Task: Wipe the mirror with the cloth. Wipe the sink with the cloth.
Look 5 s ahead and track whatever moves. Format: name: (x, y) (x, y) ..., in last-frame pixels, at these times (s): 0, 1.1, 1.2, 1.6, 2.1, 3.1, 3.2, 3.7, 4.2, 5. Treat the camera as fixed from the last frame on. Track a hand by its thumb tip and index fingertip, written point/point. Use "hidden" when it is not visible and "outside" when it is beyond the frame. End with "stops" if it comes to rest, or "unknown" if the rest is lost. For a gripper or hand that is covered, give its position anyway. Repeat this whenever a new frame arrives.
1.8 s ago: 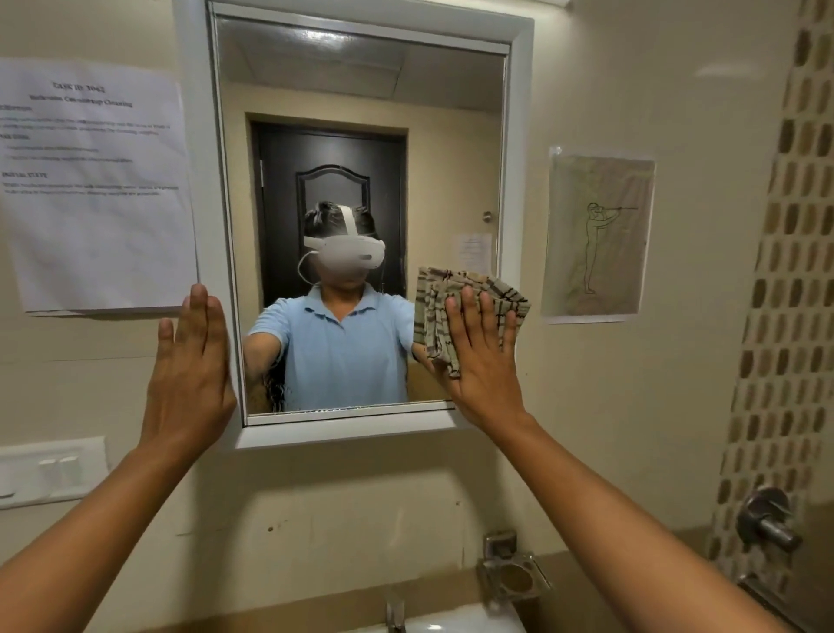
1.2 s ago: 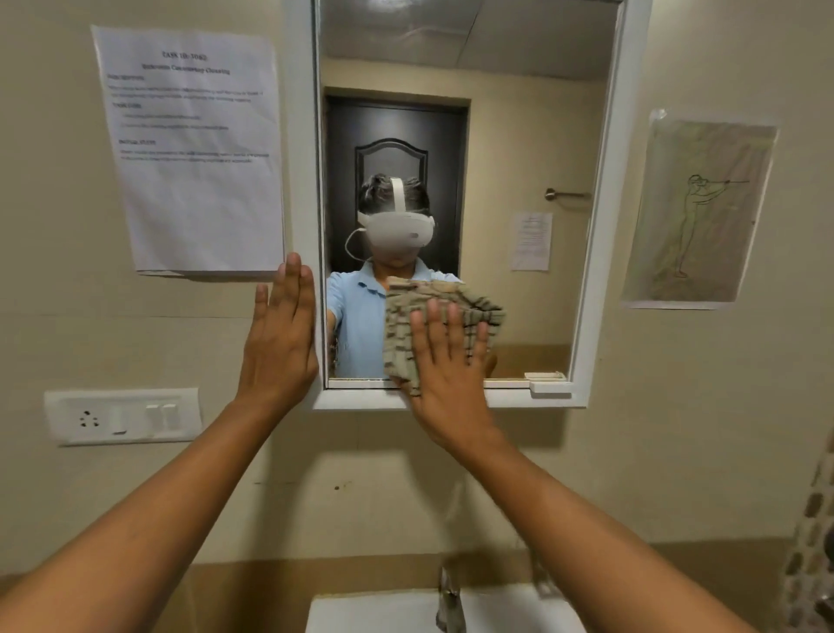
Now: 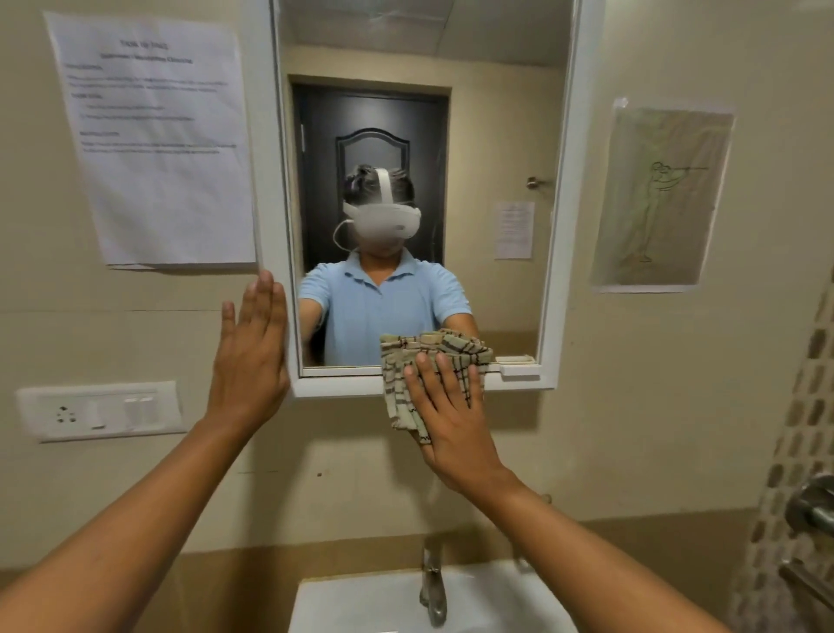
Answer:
cream plaid cloth: (430, 376) (457, 397) (460, 406) (467, 412) (447, 451) outside outside outside (391, 620) (313, 621)
left hand: (272, 347)/(272, 284) (369, 348)/(364, 284) (377, 351)/(373, 288) (489, 385)/(470, 337) (447, 429)/(438, 412) outside outside outside/(406, 624) outside/(406, 605) outside/(314, 601)
right hand: (415, 418)/(413, 364) (474, 440)/(448, 401) (474, 445)/(454, 412) (468, 377)/(455, 365) (457, 436)/(452, 418) outside outside outside outside/(486, 606) outside/(490, 605)

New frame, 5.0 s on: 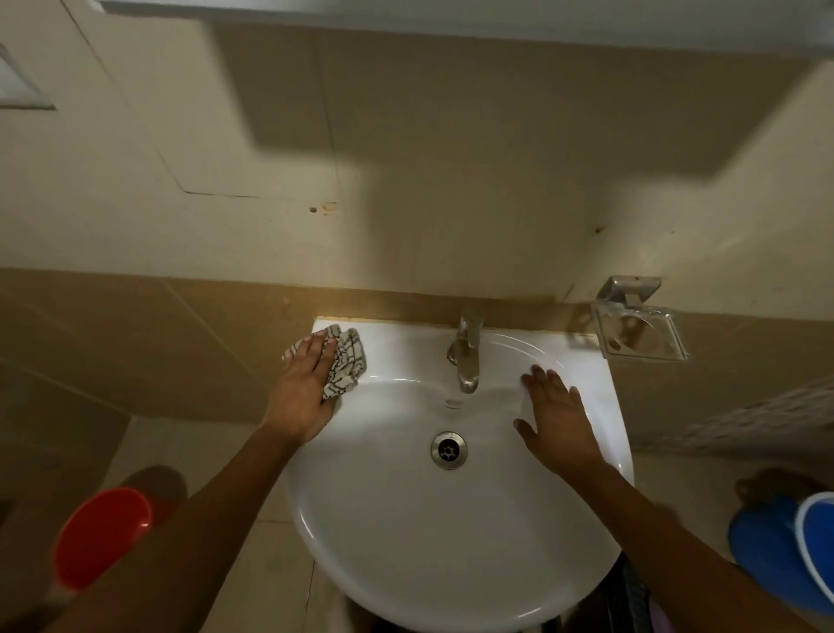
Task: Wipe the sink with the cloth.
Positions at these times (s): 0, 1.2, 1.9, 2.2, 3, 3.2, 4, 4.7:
cream plaid cloth: (328, 360) (433, 385) (518, 368) (539, 361) (615, 473) (612, 528) (465, 613) (366, 566)
left hand: (340, 392)/(330, 341) (466, 416)/(445, 364) (557, 388)/(511, 343) (575, 381)/(549, 334) (637, 512)/(633, 451) (627, 571)/(640, 506) outside/(475, 577) (389, 612)/(369, 551)
right hand: (518, 418)/(527, 374) (553, 423)/(554, 379) (616, 423)/(602, 382) (621, 429)/(613, 389) (633, 454)/(624, 435) (636, 476)/(625, 451) (607, 559)/(598, 546) (603, 565)/(595, 554)

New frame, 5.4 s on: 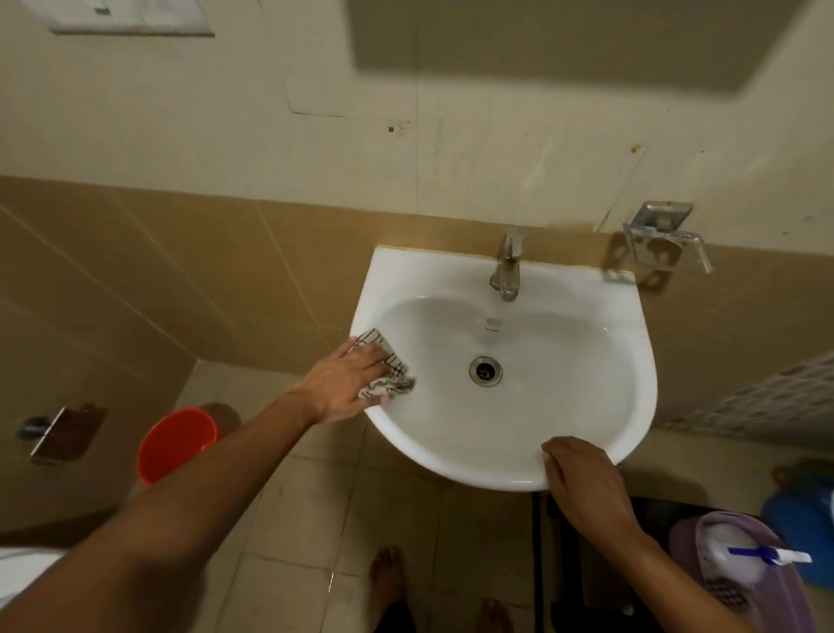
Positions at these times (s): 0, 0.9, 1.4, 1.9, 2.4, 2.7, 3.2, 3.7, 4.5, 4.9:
cream plaid cloth: (382, 365) (410, 380) (544, 398) (592, 401) (424, 352) (442, 339) (550, 315) (535, 332) (463, 374) (493, 398)
left hand: (389, 396)/(389, 368) (428, 404)/(425, 371) (572, 412)/(545, 385) (613, 425)/(588, 398) (433, 377)/(432, 344) (466, 320)/(429, 325) (561, 286)/(541, 312) (529, 361)/(542, 316) (453, 351)/(473, 353) (492, 402)/(501, 381)
right hand: (554, 458)/(548, 463) (552, 446)/(544, 451) (591, 458)/(584, 466) (591, 463)/(580, 454) (592, 453)/(579, 452) (590, 452)/(580, 458) (588, 455)/(581, 463) (587, 455)/(578, 458) (499, 354)/(488, 362) (516, 393)/(524, 383)

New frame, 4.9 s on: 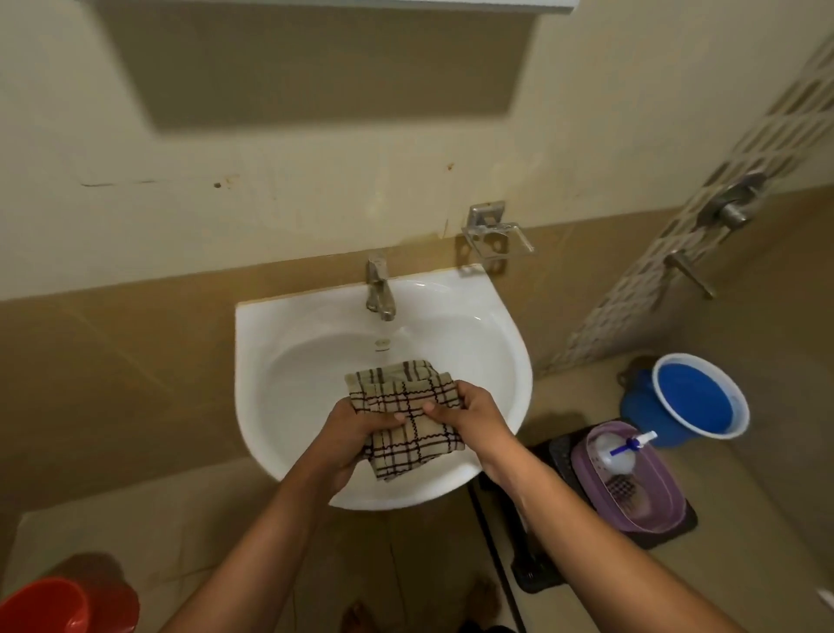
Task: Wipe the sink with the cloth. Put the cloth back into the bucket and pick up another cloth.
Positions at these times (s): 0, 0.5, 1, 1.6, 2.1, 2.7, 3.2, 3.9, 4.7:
cream plaid cloth: (404, 416) (601, 424) (764, 466) (707, 460) (671, 487) (629, 479) (628, 473) (668, 492) (636, 504)
dark purple and brown checkered cloth: (625, 493) (625, 493) hidden hidden hidden (632, 486) (639, 486) (699, 543) (685, 551)
left hand: (405, 421)/(406, 398) (577, 425)/(580, 408) (769, 484)/(744, 416) (712, 476)/(710, 467) (669, 493)/(663, 489) (625, 483)/(631, 477) (627, 476)/(630, 472) (666, 493)/(658, 488) (627, 500)/(618, 497)
right hand: (423, 404)/(426, 392) (618, 422)/(617, 407) (755, 462)/(749, 450) (740, 445)/(729, 447) (685, 483)/(681, 481) (623, 480)/(626, 495) (631, 482)/(634, 491) (700, 535)/(704, 541) (690, 545)/(696, 547)

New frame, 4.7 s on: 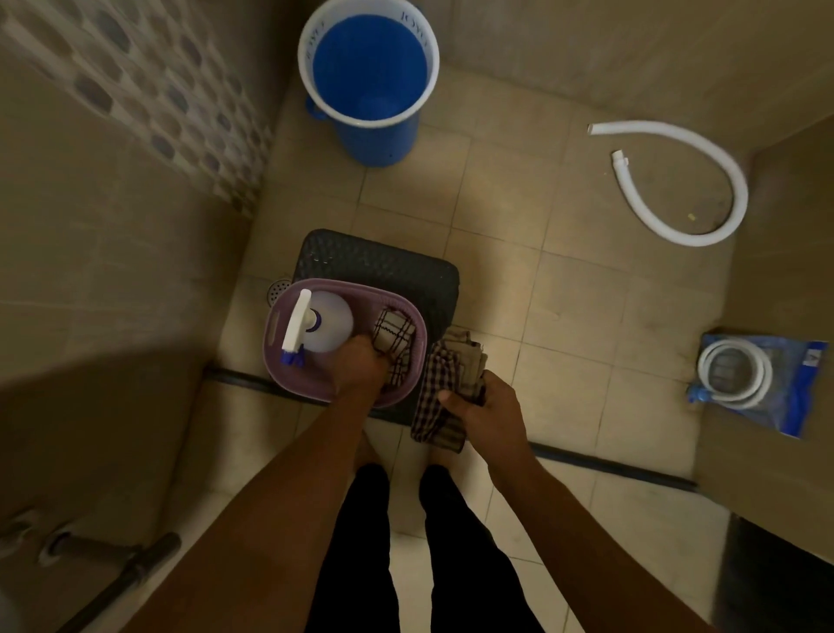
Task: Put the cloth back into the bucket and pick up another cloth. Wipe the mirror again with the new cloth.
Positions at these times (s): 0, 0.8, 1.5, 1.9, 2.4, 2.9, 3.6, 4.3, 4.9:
cream plaid cloth: (392, 343) (382, 369) (371, 397) (371, 397) hidden hidden hidden hidden hidden
dark purple and brown checkered cloth: (447, 389) (372, 389) outside hidden hidden hidden hidden hidden hidden
left hand: (383, 348)/(375, 353) (323, 403)/(361, 385) outside unknown
right hand: (442, 391)/(452, 373) (355, 399)/(363, 358) outside unknown

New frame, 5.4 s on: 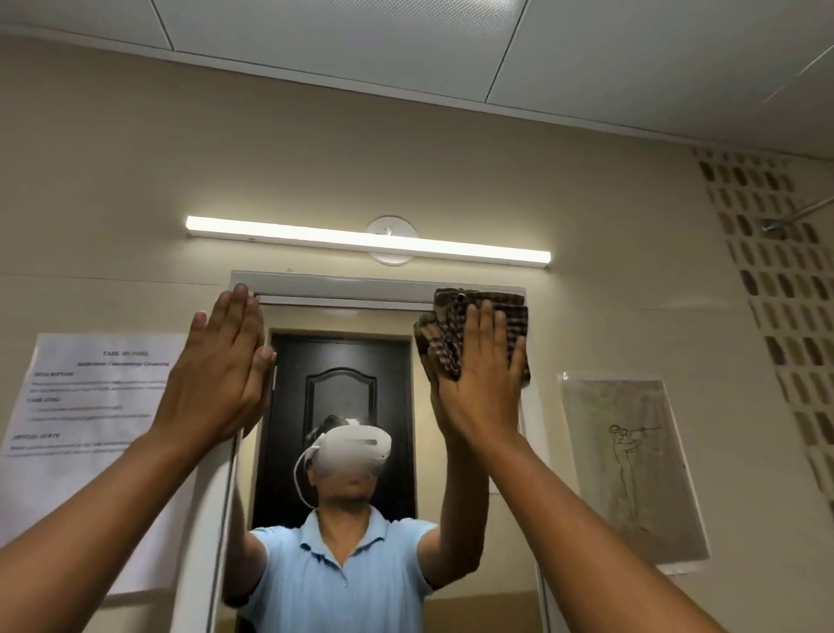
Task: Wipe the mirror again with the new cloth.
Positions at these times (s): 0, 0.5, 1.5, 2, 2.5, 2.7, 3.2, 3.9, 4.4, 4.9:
dark purple and brown checkered cloth: (474, 335) (292, 330) (394, 370) (290, 386) (325, 377) (405, 350) (479, 427) (319, 379) (313, 458) (482, 454)
left hand: (265, 348)/(251, 295) (232, 370)/(223, 313) (224, 398)/(225, 337) (220, 416)/(220, 356) (224, 432)/(227, 369) (231, 441)/(233, 374) (230, 445)/(233, 375) (225, 452)/(231, 383) (218, 471)/(224, 400) (214, 473)/(221, 402)
right hand: (436, 355)/(476, 306) (250, 373)/(266, 307) (354, 399)/(380, 339) (246, 436)/(259, 366) (303, 425)/(309, 358) (379, 385)/(393, 327) (447, 445)/(480, 394) (282, 425)/(303, 359) (294, 518)/(295, 443) (454, 479)/(480, 424)

